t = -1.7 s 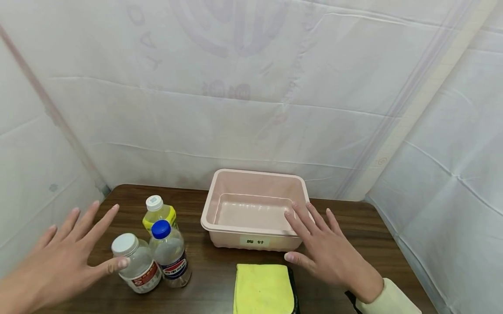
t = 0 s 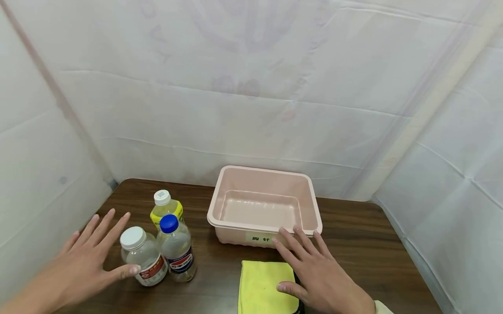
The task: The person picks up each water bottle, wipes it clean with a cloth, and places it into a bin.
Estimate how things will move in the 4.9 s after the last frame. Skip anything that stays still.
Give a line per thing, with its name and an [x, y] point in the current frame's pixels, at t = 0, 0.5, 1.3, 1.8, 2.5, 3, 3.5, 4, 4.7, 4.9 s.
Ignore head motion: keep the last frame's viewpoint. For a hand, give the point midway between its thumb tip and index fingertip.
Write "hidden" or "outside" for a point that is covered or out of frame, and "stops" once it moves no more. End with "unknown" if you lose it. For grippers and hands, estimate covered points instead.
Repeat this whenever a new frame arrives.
clear wide bottle with white cap and red label: [144, 258] [144, 258] [144, 258] [144, 258] [143, 257] [144, 257] [139, 257] [134, 258] [128, 256] [126, 257]
left hand: [124, 238] [128, 244] [130, 247] [131, 257] [134, 255] [134, 255] [129, 257] [125, 258] [118, 260] [118, 260]
right hand: [270, 264] [266, 270] [259, 283] [259, 287] [259, 292] stops

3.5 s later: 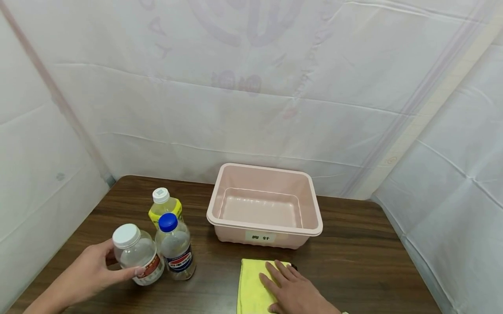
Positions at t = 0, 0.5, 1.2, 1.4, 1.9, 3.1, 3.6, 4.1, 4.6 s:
clear wide bottle with white cap and red label: [138, 256] [133, 256] [125, 255] [124, 256] [122, 258] [136, 275] [157, 286] [166, 286] [179, 287]
left hand: [127, 255] [123, 257] [116, 259] [115, 259] [113, 262] [128, 282] [150, 295] [160, 294] [178, 293]

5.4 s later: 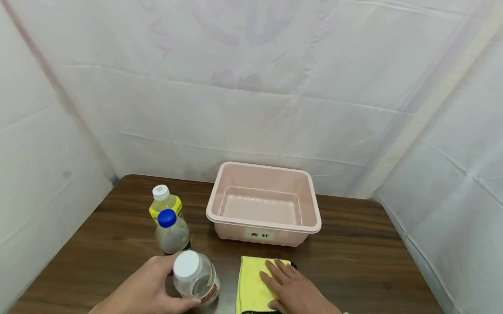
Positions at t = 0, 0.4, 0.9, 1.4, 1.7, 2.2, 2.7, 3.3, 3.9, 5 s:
clear wide bottle with white cap and red label: [196, 278] [206, 273] [218, 268] [226, 262] [229, 262] [232, 261] [235, 261] [242, 263] [243, 263] [247, 268]
yellow cloth with black trim: [261, 286] [261, 286] [261, 286] [264, 284] [265, 285] [267, 284] [273, 274] [263, 268] [266, 272] [272, 280]
left hand: [195, 285] [206, 279] [218, 270] [225, 262] [229, 262] [230, 258] [235, 258] [240, 260] [241, 260] [251, 259]
right hand: [258, 289] [256, 290] [245, 293] [254, 294] [264, 293] [264, 274] [271, 256] [256, 254] [259, 263] [262, 269]

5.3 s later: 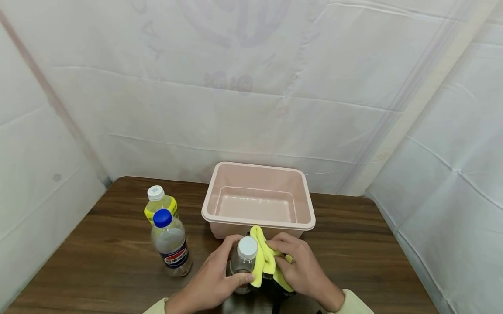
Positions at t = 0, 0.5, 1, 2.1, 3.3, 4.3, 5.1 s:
yellow cloth with black trim: [267, 264] [268, 268] [261, 289] [267, 264] [266, 283] [279, 268] [274, 278]
right hand: [257, 255] [258, 260] [261, 288] [258, 251] [259, 275] [268, 253] [261, 262]

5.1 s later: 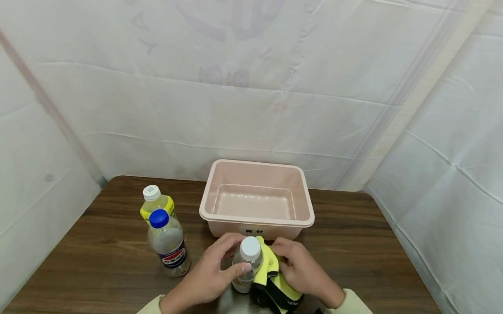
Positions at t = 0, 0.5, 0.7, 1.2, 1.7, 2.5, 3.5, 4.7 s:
clear wide bottle with white cap and red label: [248, 263] [248, 263] [248, 263] [246, 264] [241, 268] [237, 265] stops
yellow cloth with black trim: [274, 277] [271, 280] [268, 290] [270, 286] [272, 280] stops
right hand: [261, 261] [261, 266] [262, 277] [266, 280] [270, 271] [254, 279] [259, 273] [274, 253]

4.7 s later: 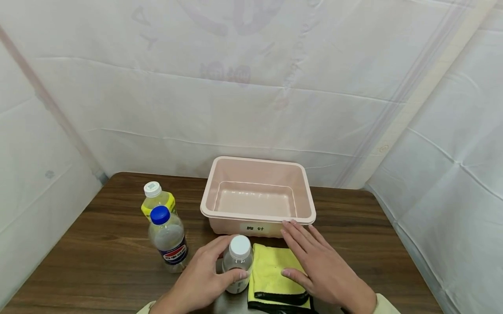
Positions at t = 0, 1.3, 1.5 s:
right hand: [275, 250] [294, 218] [297, 212]

